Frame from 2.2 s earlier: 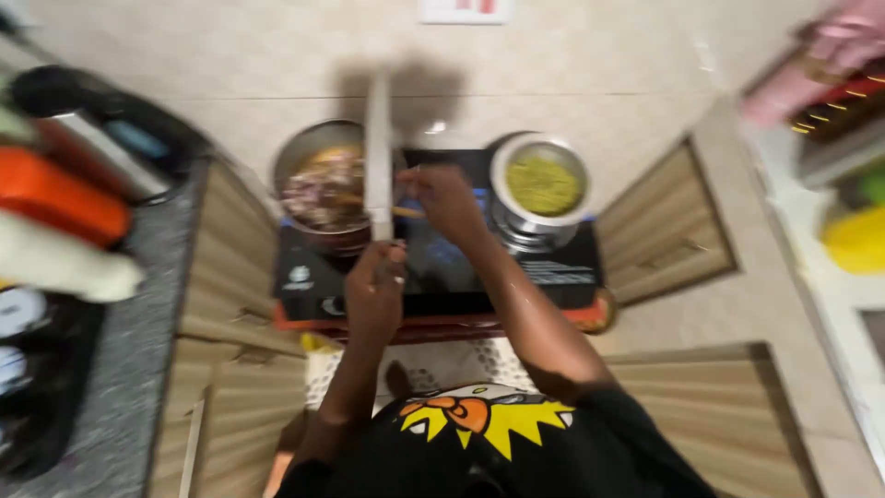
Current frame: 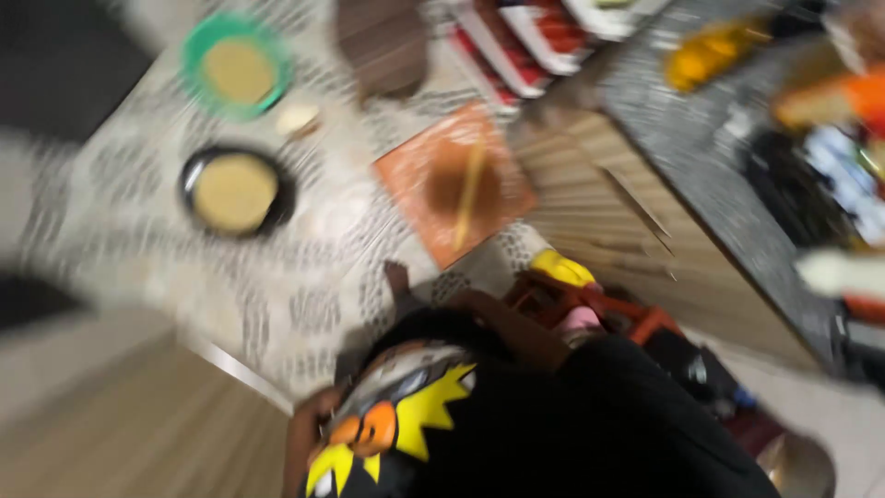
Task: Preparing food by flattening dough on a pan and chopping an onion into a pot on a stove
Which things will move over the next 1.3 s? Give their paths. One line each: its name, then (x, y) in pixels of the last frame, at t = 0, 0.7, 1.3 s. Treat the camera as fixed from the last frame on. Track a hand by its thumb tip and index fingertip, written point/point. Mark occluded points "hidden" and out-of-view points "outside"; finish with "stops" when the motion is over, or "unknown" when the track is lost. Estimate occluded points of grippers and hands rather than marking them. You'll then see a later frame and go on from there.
oil bottle with black top: (726, 44) (726, 44) (706, 52)
metal spoon: hidden (756, 110) (639, 267)
left hand: (353, 419)/(347, 394) (500, 231)/(516, 216) (760, 35)/(743, 45)
right hand: (442, 292)/(437, 287) (731, 136)/(731, 139) (624, 284)/(615, 283)

